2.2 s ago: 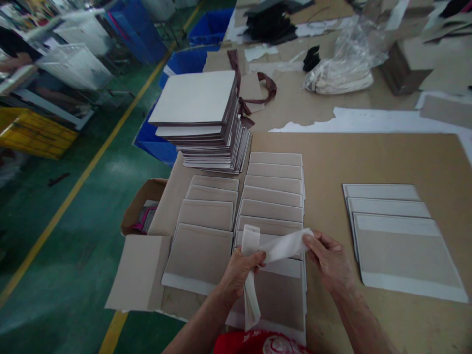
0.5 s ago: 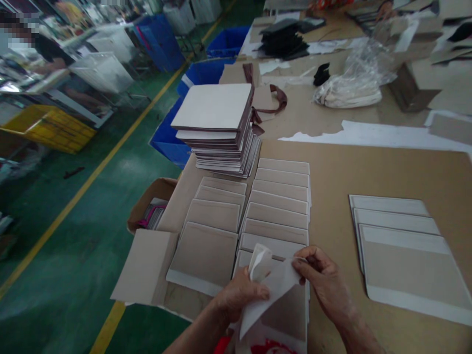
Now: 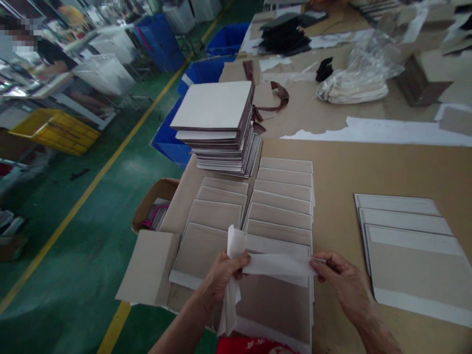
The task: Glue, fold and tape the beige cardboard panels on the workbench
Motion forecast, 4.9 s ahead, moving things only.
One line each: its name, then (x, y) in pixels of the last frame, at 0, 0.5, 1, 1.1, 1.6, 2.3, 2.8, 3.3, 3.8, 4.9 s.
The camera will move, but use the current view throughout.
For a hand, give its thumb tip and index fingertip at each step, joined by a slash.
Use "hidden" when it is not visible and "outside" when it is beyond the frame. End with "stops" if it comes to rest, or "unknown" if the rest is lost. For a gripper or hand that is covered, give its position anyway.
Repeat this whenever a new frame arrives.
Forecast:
bundle of white tape strips: (233, 275) (239, 247) (239, 234) (239, 234) (241, 232) (241, 229) (241, 229) (241, 230) (241, 229) (252, 245)
white tape strip: (279, 265) (279, 245) (280, 236) (279, 236) (277, 235) (275, 234) stops
left hand: (252, 259)/(247, 260) (254, 233)/(250, 234) (251, 227)/(245, 223) (250, 226)/(245, 222) (249, 224)/(244, 222) (249, 223)/(245, 222) (249, 224)/(245, 221) (249, 224)/(244, 220) (249, 224)/(245, 221) (262, 227)/(261, 229)
right hand: (311, 261)/(312, 259) (308, 244)/(310, 246) (303, 238)/(308, 238) (302, 237)/(307, 236) (300, 236)/(306, 235) (302, 233)/(307, 233) (303, 232)/(309, 232) (302, 231)/(311, 232) (307, 231)/(313, 231) (283, 230)/(281, 232)

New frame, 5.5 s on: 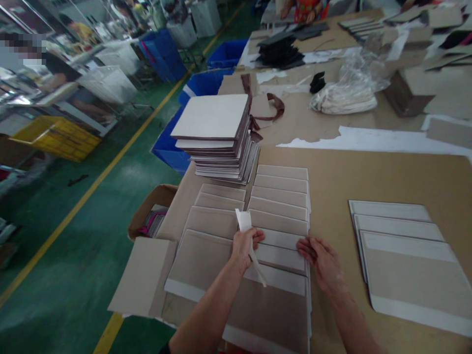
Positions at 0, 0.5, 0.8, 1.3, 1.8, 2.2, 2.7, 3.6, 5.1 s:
bundle of white tape strips: (247, 238) (261, 269) (268, 274) (250, 260) (243, 234) (243, 228) (244, 224) (245, 223) (240, 220)
white tape strip: (280, 240) (283, 223) stops
white tape strip: hidden (272, 236) (279, 249) (284, 238) (279, 228) (278, 226) (279, 221) stops
left hand: (259, 229)/(259, 232) (275, 247)/(282, 256) (289, 263)/(289, 273) (263, 241)/(260, 243) (253, 225)/(251, 229) (252, 222)/(249, 224) (252, 216)/(250, 220) (253, 215)/(250, 219) (247, 213)/(246, 216)
right hand: (309, 239)/(308, 240) (284, 235)/(283, 234) (280, 240)/(278, 238) (310, 235)/(310, 239) (307, 231)/(308, 235) (304, 231)/(306, 235) (302, 226)/(305, 232) (301, 224)/(303, 232) (308, 224)/(309, 228)

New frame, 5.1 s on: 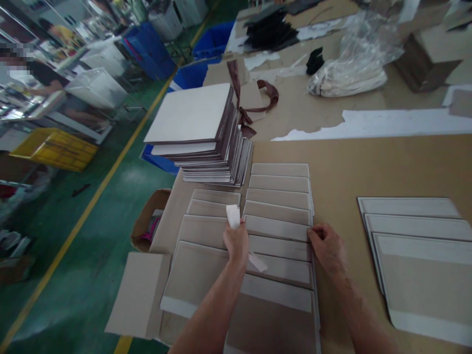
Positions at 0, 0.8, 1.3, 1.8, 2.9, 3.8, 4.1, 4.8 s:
bundle of white tape strips: (235, 228) (243, 254) (243, 254) (240, 250) (255, 273) (237, 233) (237, 220) (240, 216)
white tape strip: hidden hidden hidden hidden (285, 248) (278, 221) (276, 218) (277, 213)
left hand: (243, 220)/(242, 222) (251, 243)/(250, 248) (250, 243)/(248, 246) (251, 242)/(248, 246) (273, 255)/(266, 252) (253, 219)/(249, 217) (249, 213)/(245, 210) (247, 207)/(242, 204)
right hand: (311, 229)/(312, 232) (257, 249)/(253, 229) (251, 248)/(246, 228) (263, 248)/(257, 232) (303, 232)/(303, 238) (308, 218)/(310, 223) (306, 217)/(310, 224) (301, 214)/(306, 222)

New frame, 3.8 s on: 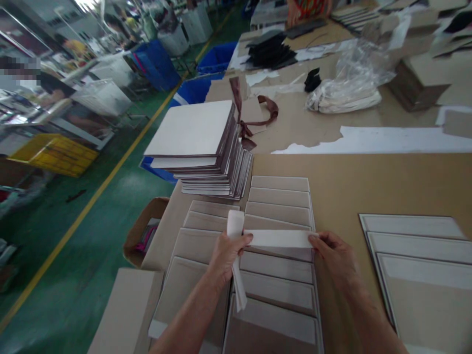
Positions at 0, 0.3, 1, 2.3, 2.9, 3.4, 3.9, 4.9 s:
bundle of white tape strips: (236, 251) (236, 235) (239, 231) (239, 231) (240, 228) (245, 232) (243, 231) (230, 227)
white tape strip: (279, 239) (277, 235) (277, 228) (276, 226) (276, 228) (281, 231) (277, 229) (271, 230)
left hand: (254, 236)/(249, 233) (249, 228)/(245, 224) (247, 222)/(242, 218) (248, 220)/(243, 218) (247, 221)/(244, 218) (249, 223)/(246, 221) (247, 222)/(247, 221) (234, 223)/(234, 214)
right hand: (310, 236)/(312, 241) (308, 234)/(312, 242) (303, 231)/(308, 239) (303, 228)/(308, 237) (307, 230)/(310, 232) (309, 231)/(310, 228) (306, 232)/(306, 232) (275, 252)/(272, 252)

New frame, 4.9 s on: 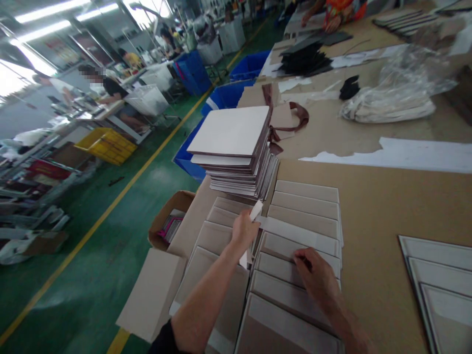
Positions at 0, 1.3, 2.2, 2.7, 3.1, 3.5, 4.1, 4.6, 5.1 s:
bundle of white tape strips: (251, 226) (224, 261) (254, 277) (260, 257) (262, 225) (260, 219) stops
white tape strip: hidden (251, 233) (305, 269) (309, 245) (307, 221) (304, 216) stops
left hand: (256, 223)/(257, 214) (231, 249)/(226, 249) (270, 276)/(270, 274) (278, 242)/(273, 239) (276, 215)/(273, 212) (271, 212)/(266, 207) stops
right hand: (297, 258)/(294, 257) (286, 224)/(282, 225) (312, 253)/(306, 251) (332, 245)/(331, 247) (331, 230)/(330, 235) (328, 225)/(330, 231) stops

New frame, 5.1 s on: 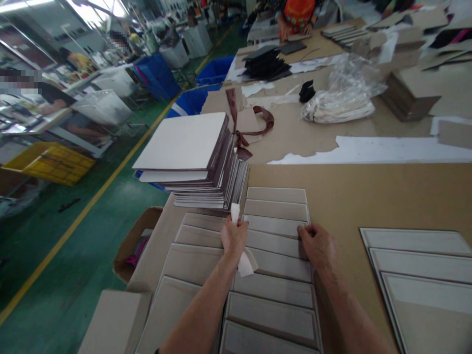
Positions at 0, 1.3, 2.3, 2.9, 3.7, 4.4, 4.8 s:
bundle of white tape strips: (237, 232) (248, 229) (268, 271) (240, 256) (241, 221) stops
white tape strip: (274, 226) (277, 227) (264, 220) stops
white tape strip: hidden hidden (290, 243) (281, 232) (276, 210) stops
left hand: (245, 222)/(239, 219) (247, 227)/(256, 225) (292, 253)/(284, 245) (257, 235)/(252, 232) (249, 209)/(244, 205) stops
right hand: (301, 227)/(303, 235) (313, 243)/(297, 229) (300, 237)/(302, 247) (313, 231)/(310, 235) (302, 209)/(306, 207) stops

